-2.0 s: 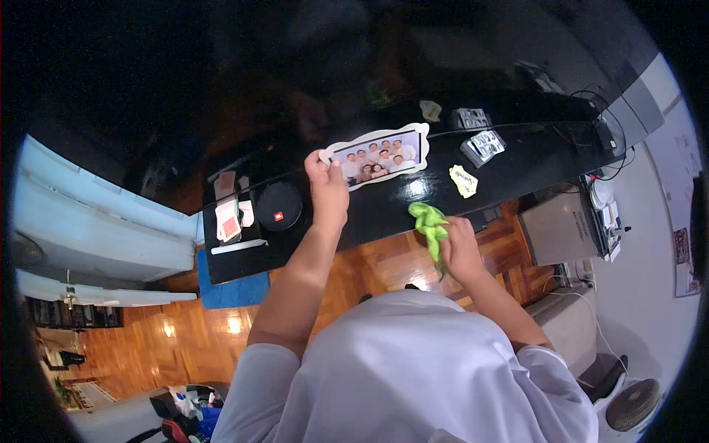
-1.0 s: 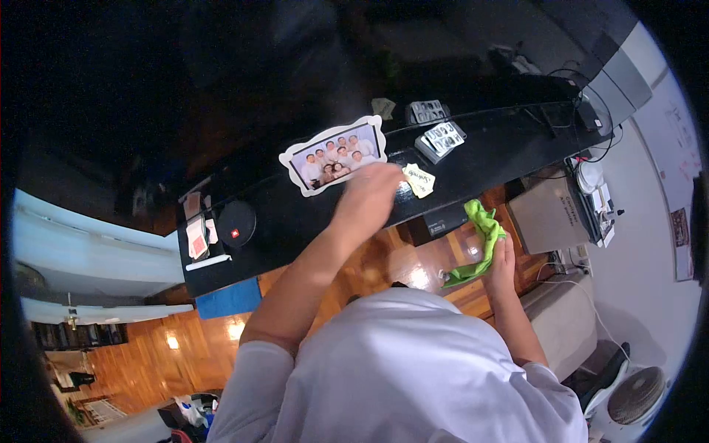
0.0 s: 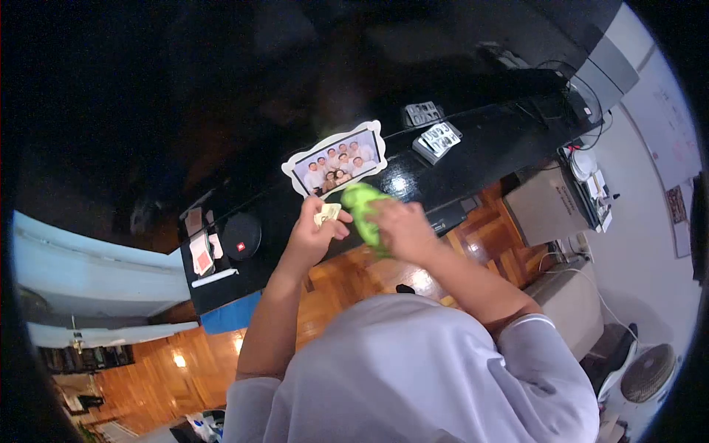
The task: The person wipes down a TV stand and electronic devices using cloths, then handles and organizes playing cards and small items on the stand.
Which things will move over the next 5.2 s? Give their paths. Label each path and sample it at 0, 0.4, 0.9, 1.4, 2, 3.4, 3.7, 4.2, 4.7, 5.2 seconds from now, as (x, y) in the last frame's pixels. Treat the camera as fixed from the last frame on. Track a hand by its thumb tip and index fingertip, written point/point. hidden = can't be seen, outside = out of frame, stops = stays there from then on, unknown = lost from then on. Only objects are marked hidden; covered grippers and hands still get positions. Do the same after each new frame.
white-framed family photo: (336, 162) (336, 162) (336, 162) (336, 162) (336, 162) (336, 162) (336, 162) (349, 156) (424, 137) (429, 140)
lime green cloth: (366, 213) (467, 187) (504, 145) (470, 146) (477, 135) (491, 146) (495, 138) stops
yellow sweetener packets: (327, 215) (397, 180) hidden hidden hidden hidden hidden hidden hidden hidden
stack of silver blister packs: (436, 142) (436, 142) (442, 139) (434, 172) (399, 225) (302, 243) (292, 239) (290, 237) (300, 219) (298, 207)
left hand: (337, 218)/(334, 203) (409, 186)/(398, 177) (439, 161)/(432, 127) (430, 201)/(423, 165) (396, 255)/(385, 217) (316, 266)/(285, 250) (300, 263)/(273, 240) (297, 266)/(266, 230) (299, 246)/(269, 206) (300, 231)/(269, 196)
right hand: (385, 233)/(369, 218) (478, 197)/(469, 181) (513, 149)/(507, 135) (483, 157)/(472, 142) (482, 124)/(477, 117) (492, 132)/(473, 116) (365, 216)/(340, 198) (379, 161)/(389, 137) (456, 138)/(455, 131) (468, 142)/(476, 121)

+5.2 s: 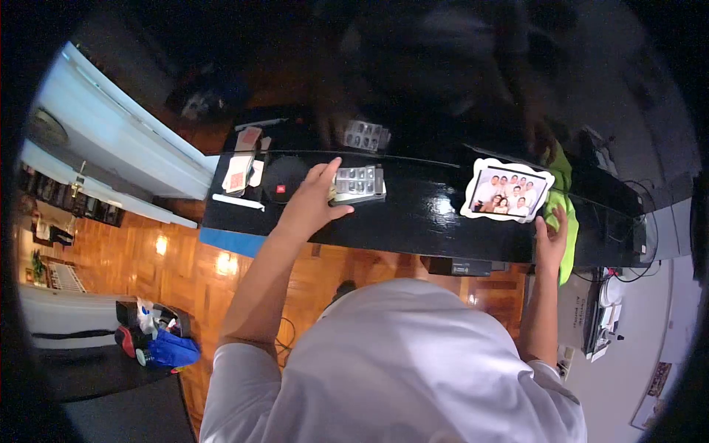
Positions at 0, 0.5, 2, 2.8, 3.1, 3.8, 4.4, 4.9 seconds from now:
stack of silver blister packs: (358, 184) (357, 183) (290, 169) stops
round black JBL speaker: (286, 179) (286, 179) (237, 253) (359, 219) (425, 202) stops
left hand: (347, 208)/(337, 159) (337, 204)/(337, 170) (247, 277)/(226, 230) (351, 248)/(361, 195) (417, 235)/(436, 190) (279, 187)/(271, 164) (280, 184)/(278, 170) (279, 184)/(278, 172)
right hand: (540, 217)/(556, 203) (377, 207)/(371, 174) (300, 187)/(299, 155) (398, 212)/(402, 193) (480, 254)/(485, 240) (315, 192)/(333, 157) (302, 188)/(320, 168) (298, 190)/(317, 173)

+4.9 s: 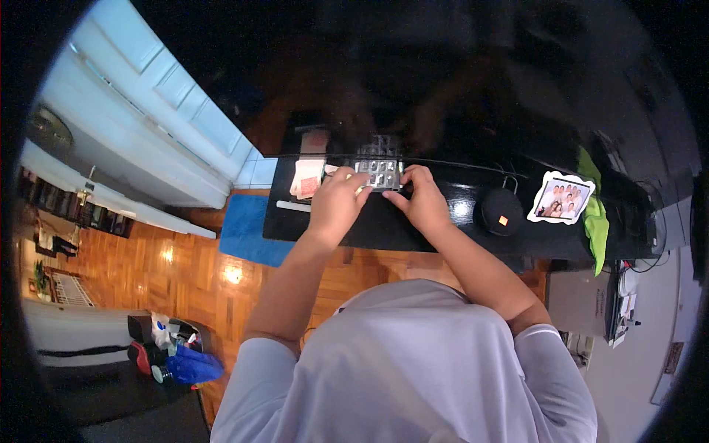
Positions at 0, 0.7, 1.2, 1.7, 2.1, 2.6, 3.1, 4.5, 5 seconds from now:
yellow sweetener packets: hidden hidden hidden hidden hidden (257, 227) (320, 223) hidden hidden
stack of white and pink cards: (308, 177) (316, 176) (312, 176) (306, 174) (279, 186) (256, 184) (321, 186) (427, 197) (422, 214)
left hand: (368, 190)/(367, 177) (326, 176)/(295, 168) (311, 173)/(301, 183) (312, 172)/(307, 176) (277, 187)/(280, 186) (251, 195)/(261, 193) (315, 193)/(322, 173) (407, 207)/(411, 173) (412, 225)/(414, 201)
right hand: (387, 197)/(406, 180) (387, 204)/(393, 186) (305, 201)/(310, 185) (316, 196)/(312, 190) (320, 185)/(320, 175) (308, 191)/(317, 175) (381, 194)/(382, 185) (447, 207)/(441, 185) (434, 214)/(430, 189)

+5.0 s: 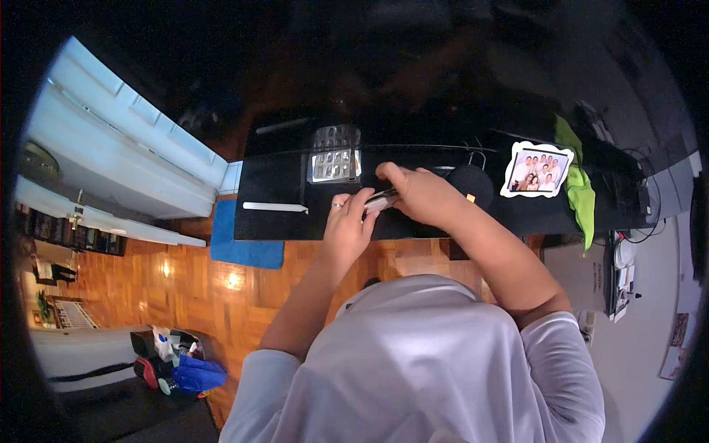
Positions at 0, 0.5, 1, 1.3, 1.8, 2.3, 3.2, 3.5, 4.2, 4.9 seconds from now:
left hand: (373, 212)/(371, 188) (374, 212)/(371, 184) (373, 211)/(370, 183) (372, 209)/(368, 179) (371, 208)/(375, 191) (352, 207)/(352, 187) (353, 206)/(352, 187) (351, 205)/(351, 183) (360, 207)/(357, 186) (362, 209)/(359, 187)
right hand: (393, 199)/(384, 174) (398, 200)/(391, 189) (402, 172)/(403, 162) (413, 155)/(415, 149) (408, 191)/(394, 164) (416, 186)/(429, 176) (419, 215)/(411, 176) (410, 213)/(406, 179) (400, 207)/(400, 174) (396, 209)/(394, 180)

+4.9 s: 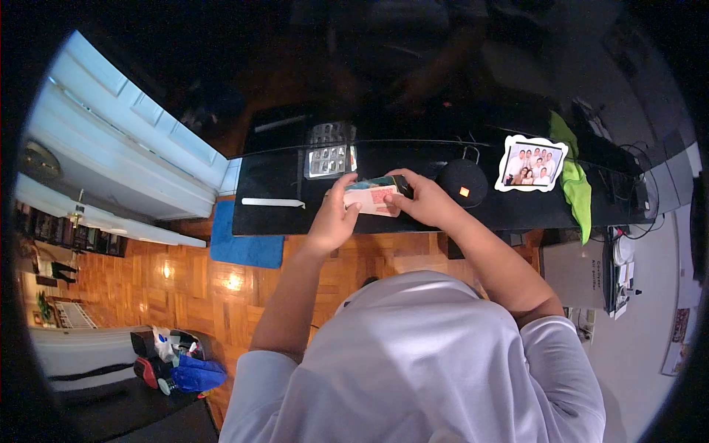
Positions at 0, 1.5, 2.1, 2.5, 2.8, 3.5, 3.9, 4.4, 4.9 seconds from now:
stack of silver blister packs: (330, 162) (330, 162) (330, 162) (330, 162) (330, 162) (331, 162) (338, 161) (343, 178) (344, 183)
stack of white and pink cards: (372, 197) (375, 199) (375, 197) (377, 198) (376, 197) (401, 180) (396, 174) stops
left hand: (357, 204)/(353, 182) (362, 207)/(358, 182) (363, 208)/(359, 186) (364, 207)/(359, 182) (365, 205)/(359, 184) (334, 180)/(342, 156) (341, 180)/(359, 166) (335, 195)/(359, 168) (322, 198)/(344, 162)
right hand: (390, 203)/(388, 174) (409, 189)/(408, 182) (416, 183)/(414, 178) (396, 208)/(392, 180) (393, 206)/(385, 185) (411, 187)/(411, 163) (405, 176)/(407, 157) (407, 172)/(413, 152) (410, 174)/(414, 155)

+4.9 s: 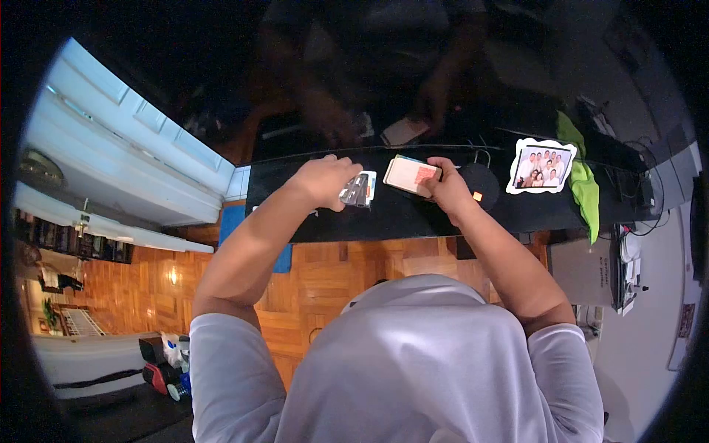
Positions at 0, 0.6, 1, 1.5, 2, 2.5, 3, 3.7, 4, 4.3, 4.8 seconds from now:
stack of silver blister packs: (357, 189) (285, 171) (268, 184) (251, 188) (267, 193) (289, 186) (290, 191) (305, 181) (329, 172) (336, 173) (335, 166)
stack of white and pink cards: (411, 176) (356, 172) (341, 178) (343, 177) (330, 179) (328, 180) (328, 182) (333, 188) (335, 202) stops
left hand: (335, 205)/(356, 169) (265, 192)/(280, 148) (249, 202)/(263, 162) (234, 203)/(244, 165) (251, 213)/(257, 178) (273, 200)/(276, 167) (271, 207)/(275, 176) (288, 197)/(293, 161) (315, 193)/(314, 159) (338, 197)/(316, 181) (349, 186)/(323, 178)
right hand: (422, 179)/(426, 160) (366, 178)/(380, 162) (345, 186)/(361, 172) (341, 187)/(361, 168) (326, 203)/(332, 167) (341, 213)/(349, 156) (335, 216)/(325, 159) (334, 216)/(333, 160) (347, 213)/(355, 156) (361, 201)/(367, 158) (357, 203)/(364, 155)

